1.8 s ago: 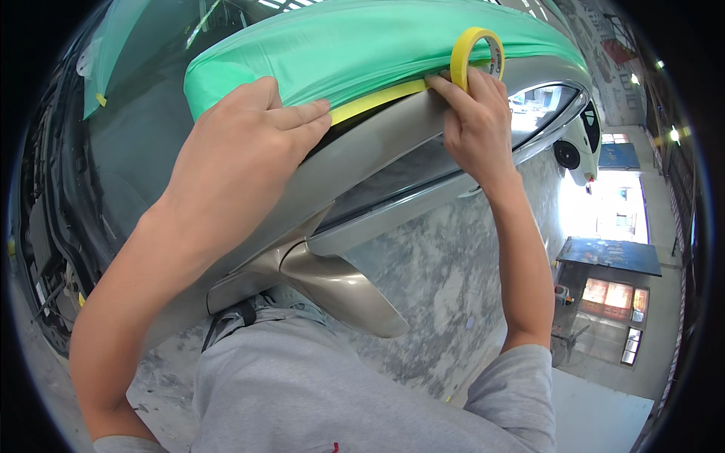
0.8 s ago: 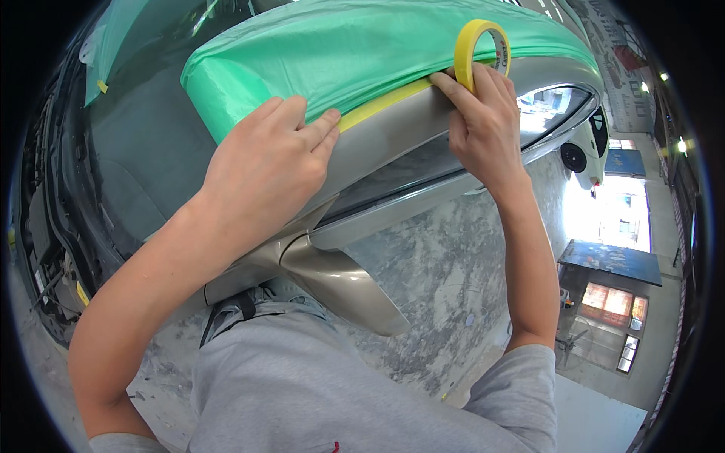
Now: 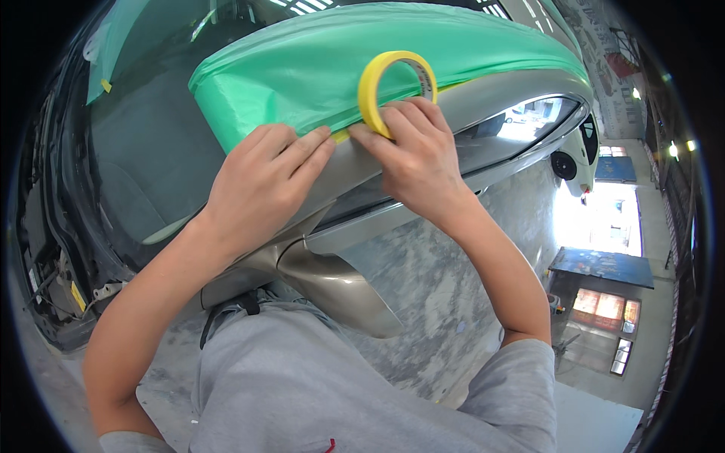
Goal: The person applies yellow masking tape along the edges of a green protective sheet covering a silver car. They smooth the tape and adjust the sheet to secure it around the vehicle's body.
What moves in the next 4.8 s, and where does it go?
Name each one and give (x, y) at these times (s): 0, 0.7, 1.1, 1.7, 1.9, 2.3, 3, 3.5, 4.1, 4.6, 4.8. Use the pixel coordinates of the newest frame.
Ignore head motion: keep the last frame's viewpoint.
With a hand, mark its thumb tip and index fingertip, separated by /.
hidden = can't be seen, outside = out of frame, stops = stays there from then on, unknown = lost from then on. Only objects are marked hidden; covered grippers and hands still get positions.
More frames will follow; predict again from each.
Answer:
yellow masking tape roll: (398, 94) (408, 88) (409, 88) (390, 86) (375, 89) (331, 116) (277, 157) stops
green masking film roll: (230, 119) (160, 167) (158, 176) (172, 179) (172, 180) (172, 180) (143, 193) (131, 230) (139, 232) stops
green plastic sheet with yellow edge: (374, 48) (295, 95) (287, 102) (289, 108) (284, 111) (281, 112) (260, 114) (223, 153) (228, 158) stops
left hand: (300, 173)/(324, 140) (217, 204)/(234, 174) (215, 214)/(233, 184) (235, 219)/(246, 192) (236, 221)/(246, 194) (234, 223)/(247, 192) (190, 237)/(197, 216) (177, 263)/(184, 241) (188, 266)/(195, 244) stops
right hand: (380, 147)/(361, 131) (394, 138)/(364, 122) (396, 137)/(366, 122) (384, 139)/(355, 127) (368, 145)/(344, 137) (329, 173)/(302, 162) (281, 208)/(250, 199) (279, 207)/(255, 195) stops

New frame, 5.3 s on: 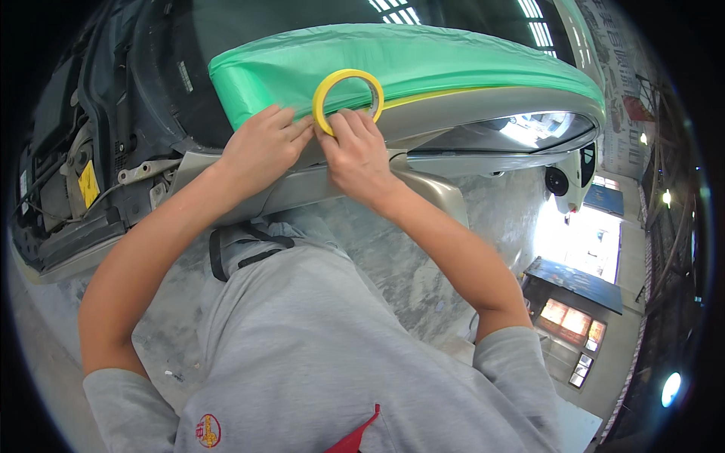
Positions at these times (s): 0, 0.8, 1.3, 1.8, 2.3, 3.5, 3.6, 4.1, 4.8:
yellow masking tape roll: (348, 103) (383, 104) (381, 99) (376, 95) (355, 98) (288, 120) (288, 120) (267, 122) (254, 126)
green masking film roll: (241, 94) (238, 86) (196, 112) (189, 119) (194, 121) (168, 107) (167, 108) (172, 101) (170, 89)
green plastic sheet with yellow edge: (413, 59) (399, 56) (368, 57) (357, 58) (375, 59) (356, 71) (355, 71) (344, 73) (336, 76)
left hand: (293, 147)/(308, 126) (274, 136)/(293, 112) (239, 158)/(256, 134) (231, 164)/(252, 141) (238, 166)/(254, 140) (190, 159)/(205, 140) (190, 162)/(206, 142) (193, 159)/(210, 139) (180, 152)/(196, 128)
right hand: (336, 147)/(321, 126) (359, 150)/(338, 111) (361, 146)/(338, 113) (363, 141)/(339, 116) (346, 145)/(325, 126) (288, 168)/(263, 149) (289, 169)/(262, 149) (268, 174)/(239, 152) (250, 177)/(232, 156)

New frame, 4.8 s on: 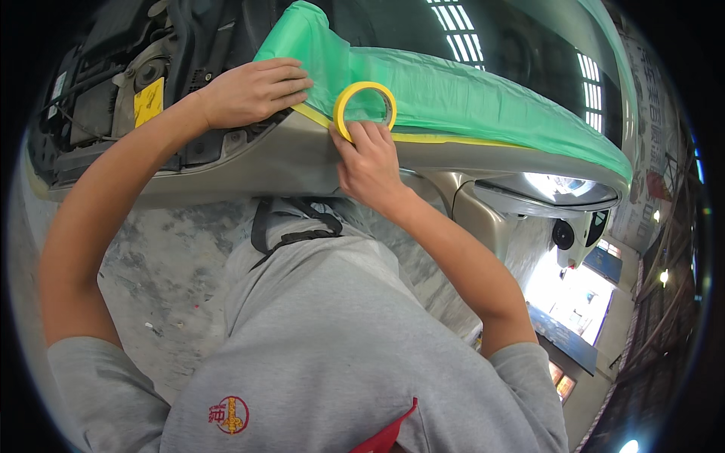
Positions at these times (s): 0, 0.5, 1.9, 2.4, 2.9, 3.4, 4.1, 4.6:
yellow masking tape roll: (365, 112) (343, 101) (225, 70) (208, 46) outside (167, 37) (174, 48) (176, 62)
green masking film roll: (290, 40) (288, 41) (297, 32) (306, 45) outside (251, 21) (255, 8) (257, 15)
green plastic sheet with yellow edge: (457, 101) (449, 97) (427, 95) (424, 93) (423, 92) (394, 85) (381, 91) (381, 91)
left hand: (276, 106)/(302, 89) (280, 107)/(304, 89) (338, 140)/(322, 110) (336, 138)/(322, 107) (334, 140)/(320, 107) (335, 131)/(328, 112) (271, 107)/(240, 79) (265, 109)/(240, 84)
right hand: (342, 158)/(333, 132) (330, 151)/(312, 123) (282, 85)/(275, 81) (284, 66)/(265, 53) (260, 14)/outside (235, 58)/(211, 42) (230, 62)/(217, 54) (228, 76)/(217, 67)

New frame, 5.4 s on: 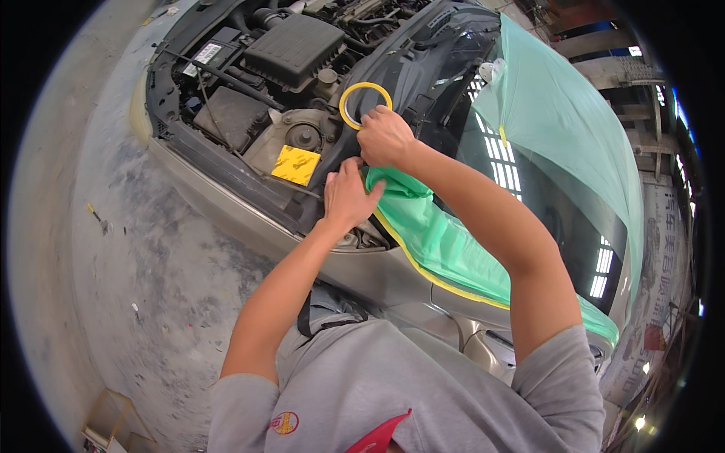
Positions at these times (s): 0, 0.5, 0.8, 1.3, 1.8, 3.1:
yellow masking tape roll: (366, 105) (356, 116) (362, 120) (410, 95) (531, 72) (407, 182)
green masking film roll: (399, 181) (393, 192) (393, 202) (416, 188) (453, 66) (376, 88)
green plastic sheet with yellow edge: (462, 256) (451, 258) (447, 265) (463, 259) (474, 258) (490, 271)
left hand: (378, 186)/(358, 169) (364, 170)/(361, 172) (358, 175)/(357, 175) (358, 168)/(358, 171) (365, 168)/(360, 170) (359, 188)/(361, 180)
right hand: (369, 151)/(373, 143) (360, 163)/(364, 157) (361, 167)/(364, 162) (389, 149)/(402, 141) (474, 54)/(484, 67) (362, 201)/(372, 195)

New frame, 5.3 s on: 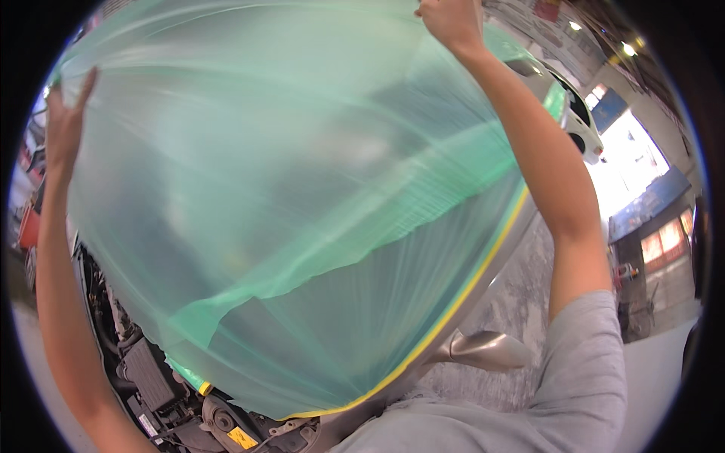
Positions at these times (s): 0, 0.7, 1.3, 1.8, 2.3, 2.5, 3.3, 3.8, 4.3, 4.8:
yellow masking tape roll: hidden (386, 11) (354, 15) (255, 177) (234, 266) (246, 296) (296, 237) (345, 203) (346, 202) (413, 264)
green plastic sheet with yellow edge: (323, 198) (316, 175) (352, 157) (320, 226) (320, 226) (320, 226) (325, 210) (320, 208) (306, 209) (324, 201)
right hand: outside (356, 12)/(363, 12) (331, 32)/(334, 28) (260, 186)/(240, 153) (252, 287)/(219, 261) (259, 312)/(236, 291) (307, 266)/(295, 242) (357, 242)/(352, 214) (360, 239)/(349, 215) (416, 299)/(416, 277)

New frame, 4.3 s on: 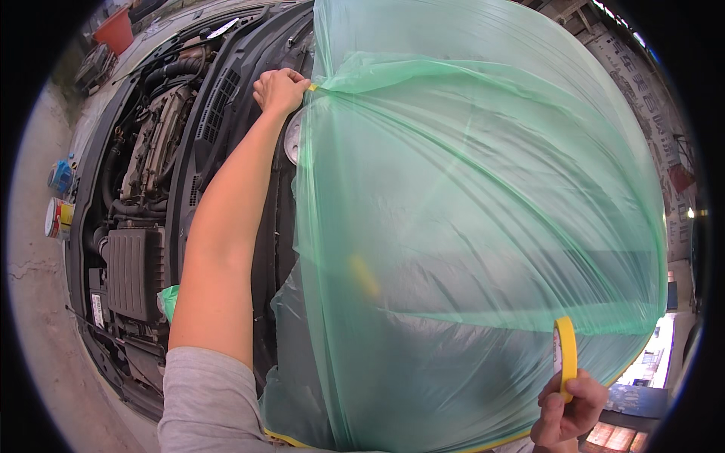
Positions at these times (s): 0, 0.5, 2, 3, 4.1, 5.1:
yellow masking tape roll: (564, 358) (552, 444) outside (677, 277) hidden (653, 352)
green plastic sheet with yellow edge: (464, 255) (563, 355) (624, 305) (653, 242) (616, 213) (661, 249)
left hand: (308, 85)/(290, 76) (280, 71)/(252, 62) (655, 315)/(662, 298) (696, 211)/(695, 203) (650, 167)/(640, 136) (663, 266)/(664, 257)
right hand: (543, 401)/(565, 387) outside outside (673, 265)/(680, 258) (663, 192)/(661, 193) (651, 346)/(650, 345)

